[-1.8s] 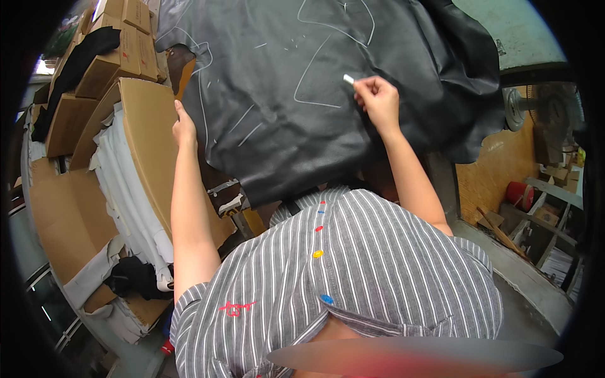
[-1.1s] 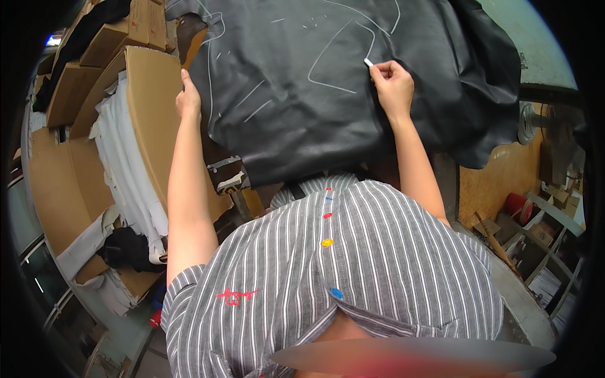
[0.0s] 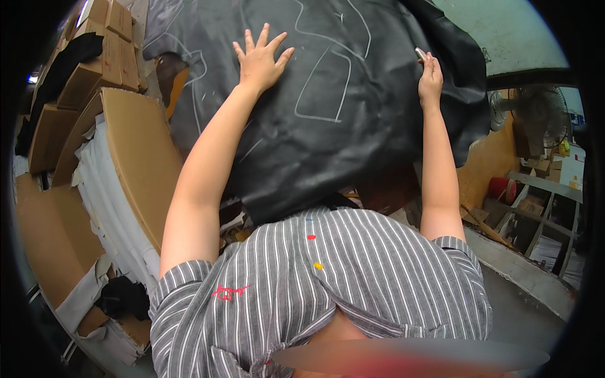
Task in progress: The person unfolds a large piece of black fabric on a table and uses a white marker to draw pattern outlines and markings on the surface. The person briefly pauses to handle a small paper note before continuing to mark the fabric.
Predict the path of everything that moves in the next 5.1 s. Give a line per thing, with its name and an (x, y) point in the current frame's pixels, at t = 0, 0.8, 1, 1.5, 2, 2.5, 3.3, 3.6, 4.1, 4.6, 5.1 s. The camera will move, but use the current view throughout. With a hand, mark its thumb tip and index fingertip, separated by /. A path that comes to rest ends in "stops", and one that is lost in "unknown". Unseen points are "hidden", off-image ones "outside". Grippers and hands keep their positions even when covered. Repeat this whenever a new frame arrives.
white chalk marker: (421, 54) outside outside outside outside (309, 5) (379, 133) (375, 38) (393, 71) (407, 105) (369, 96)
large black leather sheet: (331, 66) (316, 36) (322, 30) (323, 71) stops
left hand: (291, 50)/(282, 32) (232, 0)/outside (206, 24)/(183, 21) (157, 123)/(158, 137) (160, 119)/(163, 136) (161, 115)/(164, 135) (157, 114)/(162, 131) (158, 116)/(163, 135) (160, 116)/(164, 136) (156, 112)/(162, 132) (163, 105)/(168, 122)
right hand: (429, 55)/(419, 51) outside outside (315, 0)/(317, 1) outside (313, 2)/(315, 2) (386, 126)/(387, 126) (381, 39)/(379, 40) (333, 4)/(339, 4) (413, 107)/(414, 105) (378, 99)/(377, 97)

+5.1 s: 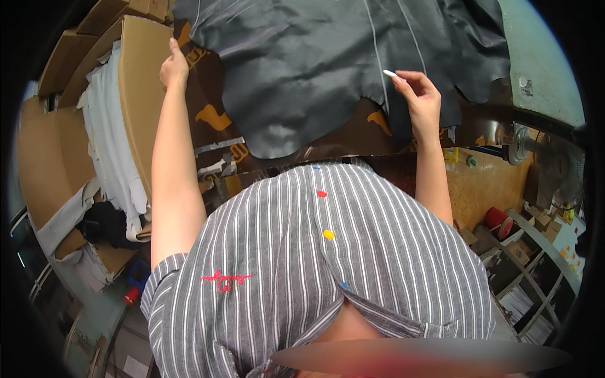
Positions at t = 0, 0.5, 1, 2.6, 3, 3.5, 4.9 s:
white chalk marker: (391, 75) (385, 83) (328, 107) (252, 44) (233, 40) (275, 92) (300, 67)
left hand: (175, 38)/(178, 55) (176, 37)/(179, 52) (178, 33)/(186, 54) (211, 36)/(184, 49) (206, 30)/(187, 47) (206, 29)/(190, 47) (198, 35)/(177, 49)
right hand: (400, 82)/(400, 79) (384, 85)/(391, 90) (329, 113)/(335, 116) (246, 48)/(252, 43) (237, 41)/(243, 36) (281, 95)/(286, 91) (303, 70)/(309, 68)

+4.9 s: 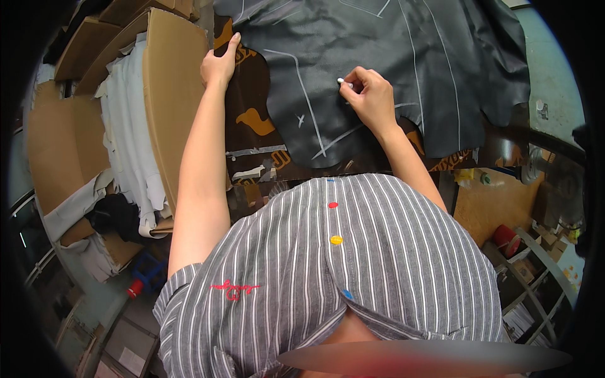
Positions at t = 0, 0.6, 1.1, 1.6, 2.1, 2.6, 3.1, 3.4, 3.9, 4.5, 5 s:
white chalk marker: (342, 81) (436, 35) (432, 34) (390, 41) (482, 78) (415, 68) (411, 73) (401, 90) (470, 20) outside (518, 17)
large black leather sheet: (388, 43) (388, 43) (381, 41) (367, 37) (360, 52) (352, 56) (352, 56) (352, 56) (352, 56) (334, 2) (369, 15)
left hand: (237, 36)/(211, 48) (245, 46)/(255, 63) (269, 54)/(290, 57) (226, 60)/(234, 66) (214, 99)/(195, 96) (218, 114)/(198, 110) (218, 115)/(201, 111) unknown
right hand: (346, 84)/(350, 83) (435, 36)/(437, 34) (440, 35)/(432, 38) (405, 44)/(399, 47) (481, 81)/(481, 77) (415, 68)/(414, 67) (411, 75)/(412, 75) (401, 92)/(404, 91) (476, 22)/(464, 21) outside (509, 12)/(513, 17)

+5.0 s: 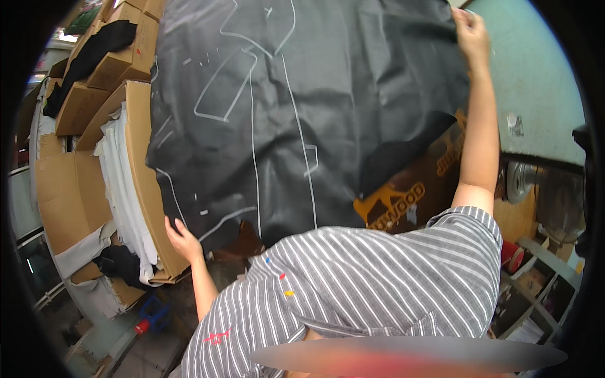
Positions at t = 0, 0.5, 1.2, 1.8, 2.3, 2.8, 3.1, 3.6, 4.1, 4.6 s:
white chalk marker: (462, 13) (414, 142) (360, 182) (341, 204) (390, 215) (372, 202) (373, 183) (412, 151) (411, 162) (350, 100)
large black leather sheet: (298, 76) (294, 125) (294, 125) (294, 125) (294, 125) (286, 95) (291, 89) (293, 90) (298, 98) (297, 104)
right hand: (448, 12)/(457, 16) (418, 139)/(405, 142) (359, 185)/(361, 181) (339, 207)/(341, 203) (385, 215)/(389, 210) (370, 203)/(375, 198) (373, 184)/(376, 183) (408, 152)/(410, 150) (413, 162)/(415, 157) (357, 100)/(351, 100)

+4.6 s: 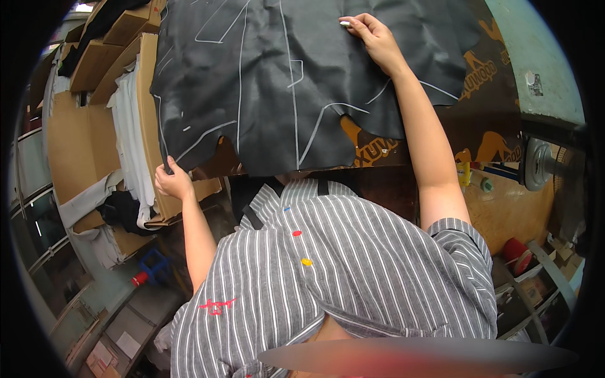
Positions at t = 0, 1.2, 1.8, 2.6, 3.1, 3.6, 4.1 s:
white chalk marker: (346, 24) (355, 73) (355, 60) (400, 52) (386, 69) (448, 18) (431, 30)
large black leather sheet: (302, 43) (301, 65) (300, 63) (298, 45) (290, 64) (309, 47) (315, 35)
left hand: (170, 156)/(166, 166) (168, 169)/(159, 169) (163, 165)/(158, 168) (163, 175)/(159, 182) (164, 200)/(162, 205) (178, 163)/(166, 162) (176, 164)/(164, 164)
right hand: (353, 22)/(348, 25) (352, 74)/(355, 70) (351, 64)/(354, 61) (405, 52)/(404, 54) (390, 70)/(388, 71) (447, 18)/(446, 17) (428, 27)/(433, 30)

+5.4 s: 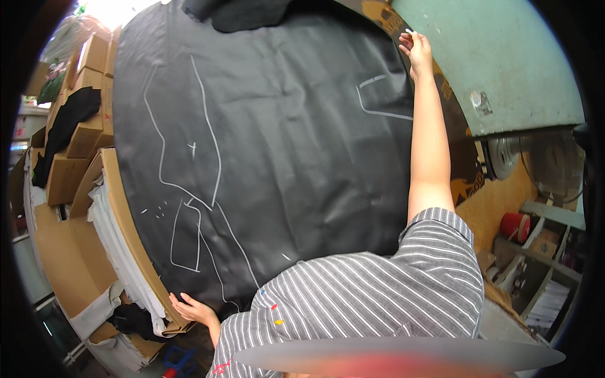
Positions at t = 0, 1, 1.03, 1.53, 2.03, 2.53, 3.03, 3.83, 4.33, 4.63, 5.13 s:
white chalk marker: (410, 33) (353, 6) (347, 8) (390, 14) (435, 26) (416, 120) (381, 111) (413, 182) (350, 188) (342, 201) (397, 177)
large black leather sheet: (260, 151) (245, 147) (243, 149) (253, 143) (259, 146) (271, 155) (260, 158) (277, 193) stops
left hand: (181, 294)/(170, 294) (188, 298)/(176, 298) (188, 299)/(176, 299) (183, 297)/(171, 297) (180, 296)/(169, 295) (175, 287)/(162, 288) (165, 280)/(150, 280) (312, 241)/(310, 221) (329, 228)/(326, 204) (327, 226)/(316, 192) (332, 231)/(318, 196)
right hand: (414, 31)/(408, 31) (343, 15)/(352, 13) (339, 16)/(350, 13) outside (427, 25)/(432, 31) (419, 119)/(417, 116) (383, 110)/(387, 110) (414, 188)/(413, 185) (353, 192)/(354, 187) (342, 203)/(346, 199) (398, 181)/(397, 178)

